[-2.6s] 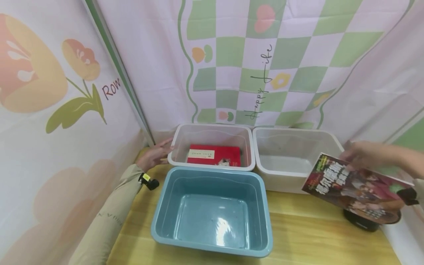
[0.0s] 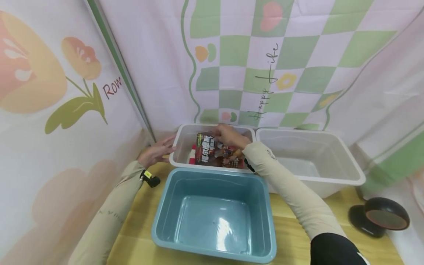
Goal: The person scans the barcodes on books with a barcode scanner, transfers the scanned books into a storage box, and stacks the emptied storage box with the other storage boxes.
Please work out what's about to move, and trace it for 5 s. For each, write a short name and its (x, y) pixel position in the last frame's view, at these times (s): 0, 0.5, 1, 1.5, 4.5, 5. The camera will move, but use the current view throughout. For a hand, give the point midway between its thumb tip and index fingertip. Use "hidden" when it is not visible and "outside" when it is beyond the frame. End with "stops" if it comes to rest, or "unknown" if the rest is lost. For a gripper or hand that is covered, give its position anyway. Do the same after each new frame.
blue plastic storage box: (215, 216) (215, 216) (215, 216) (215, 216) hidden (312, 152)

